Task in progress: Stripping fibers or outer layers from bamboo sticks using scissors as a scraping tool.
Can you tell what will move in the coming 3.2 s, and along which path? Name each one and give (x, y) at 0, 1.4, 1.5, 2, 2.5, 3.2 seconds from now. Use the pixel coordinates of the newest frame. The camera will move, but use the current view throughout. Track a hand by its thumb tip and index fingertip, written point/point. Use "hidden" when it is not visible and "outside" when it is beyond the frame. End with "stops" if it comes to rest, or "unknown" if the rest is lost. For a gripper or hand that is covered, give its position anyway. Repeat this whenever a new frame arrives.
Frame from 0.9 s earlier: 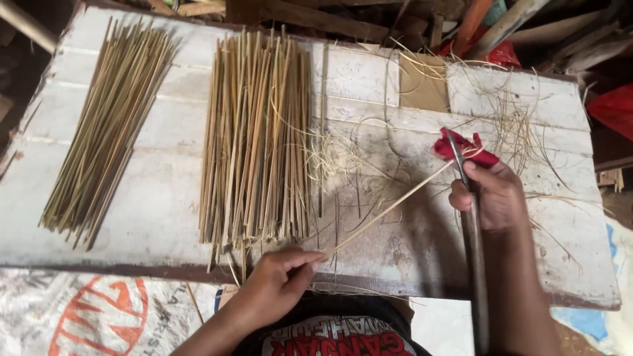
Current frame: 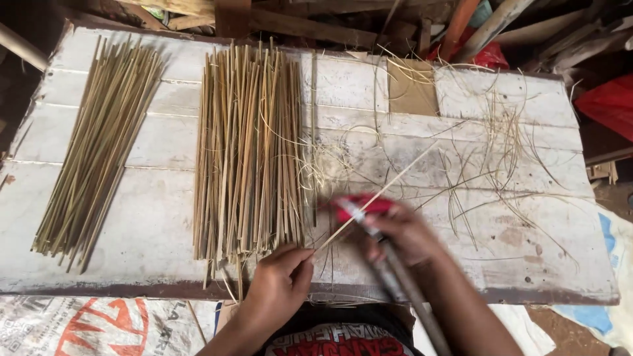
thin bamboo stick: (371, 202) (316, 249) (312, 254) (312, 252) (304, 263) (274, 211)
long metal scraping blade: (396, 265) (377, 276) (401, 250) (364, 287) (408, 259) (400, 235)
red cloth: (362, 206) (344, 216) (385, 192) (330, 231) (390, 199) (380, 172)
left hand: (306, 260)/(316, 259) (304, 259)/(311, 255) (300, 264)/(308, 261) (302, 262)/(307, 260) (292, 270)/(299, 274) (291, 185)/(296, 165)
right hand: (368, 220)/(356, 202) (348, 234)/(339, 222) (371, 216)/(360, 188) (340, 248)/(335, 239) (389, 221)/(373, 193) (382, 183)/(367, 182)

